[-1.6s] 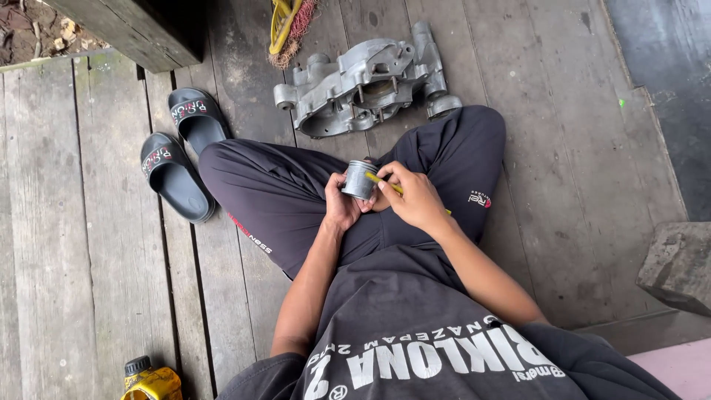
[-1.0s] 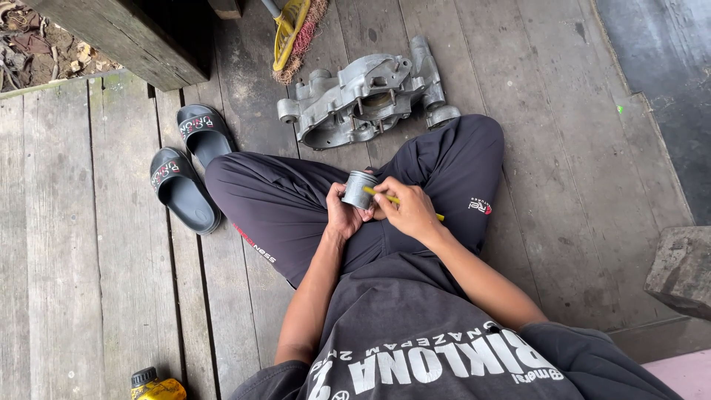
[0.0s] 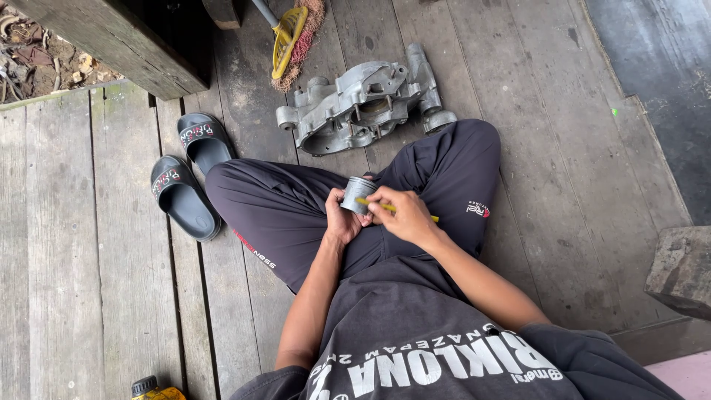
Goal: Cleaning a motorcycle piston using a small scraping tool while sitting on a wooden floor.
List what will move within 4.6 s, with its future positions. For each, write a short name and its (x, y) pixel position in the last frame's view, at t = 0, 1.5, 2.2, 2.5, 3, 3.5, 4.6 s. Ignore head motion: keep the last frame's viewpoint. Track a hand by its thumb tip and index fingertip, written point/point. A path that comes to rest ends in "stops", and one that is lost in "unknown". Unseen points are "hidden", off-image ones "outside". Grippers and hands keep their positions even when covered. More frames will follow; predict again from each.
right hand: (373, 207)/(370, 203) (376, 200)/(373, 195) (376, 200)/(371, 194) (376, 193)/(373, 187) (370, 201)/(370, 198) (366, 208)/(367, 206) (372, 201)/(371, 198)

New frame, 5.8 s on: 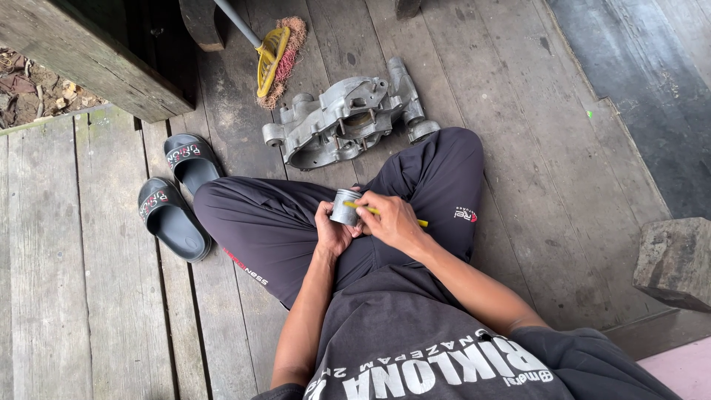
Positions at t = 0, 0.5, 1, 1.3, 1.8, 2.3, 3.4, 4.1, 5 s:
thin yellow scraping tool: (384, 213) (390, 211) (387, 211) (387, 214) (394, 214) (391, 215) (371, 227) (369, 215) (387, 215)

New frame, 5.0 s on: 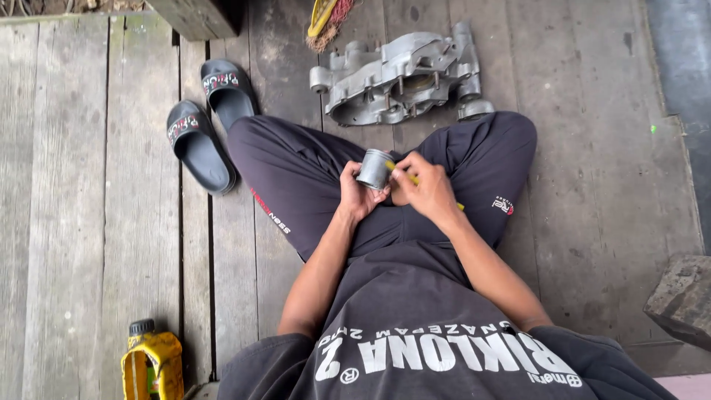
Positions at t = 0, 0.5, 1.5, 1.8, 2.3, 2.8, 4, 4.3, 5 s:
thin yellow scraping tool: (420, 183) (418, 184) (423, 186) (426, 187) (424, 191) (424, 191) (424, 199) stops
right hand: (398, 175)/(399, 170) (392, 176)/(393, 172) (396, 179)/(397, 175) (401, 180)/(402, 174) (398, 184)/(399, 178) stops

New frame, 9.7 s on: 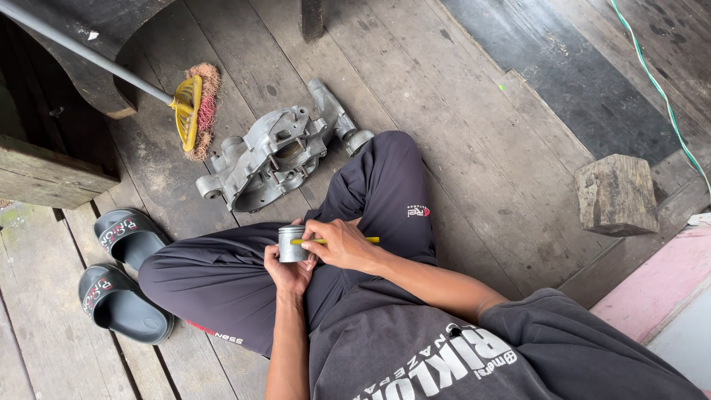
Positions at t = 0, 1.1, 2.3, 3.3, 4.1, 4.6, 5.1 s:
thin yellow scraping tool: (334, 241) (326, 232) (325, 229) (329, 245) (334, 235) (334, 238) (333, 242)
left hand: (276, 246)/(298, 217) (273, 244)/(300, 235) (275, 242)/(299, 235) (271, 241)/(298, 232) (277, 244)/(300, 217) stops
right hand: (307, 245)/(307, 240) (300, 233)/(296, 227) (301, 229)/(299, 225) (302, 245)/(298, 238) (309, 235)/(306, 230) (308, 241)/(306, 238) (306, 247)/(303, 243)

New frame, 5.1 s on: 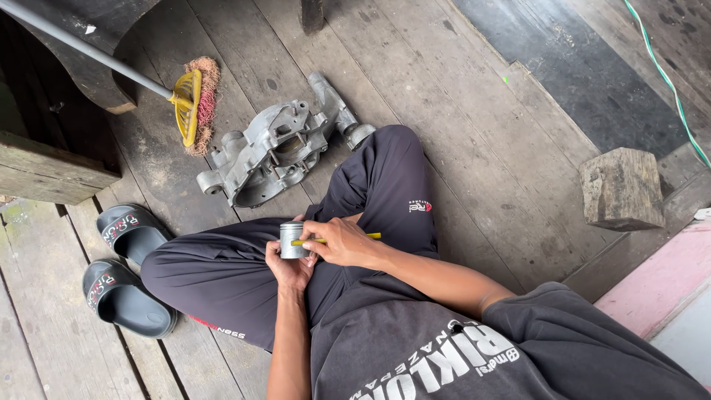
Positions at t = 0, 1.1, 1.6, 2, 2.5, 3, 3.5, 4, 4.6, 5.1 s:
left hand: (278, 241)/(300, 212) (278, 243)/(301, 214) (277, 243)/(300, 216) (273, 241)/(300, 218) (270, 244)/(291, 214) (267, 242)/(295, 229) (270, 241)/(293, 228) (266, 240)/(291, 230) stops
right hand: (308, 244)/(305, 240) (311, 236)/(308, 232) (306, 242)/(305, 239) (308, 233)/(307, 229) (301, 253)/(299, 252) (303, 237)/(300, 231) (304, 237)/(301, 230) (301, 250)/(296, 243) (301, 251)/(298, 244) (299, 255)/(297, 252)

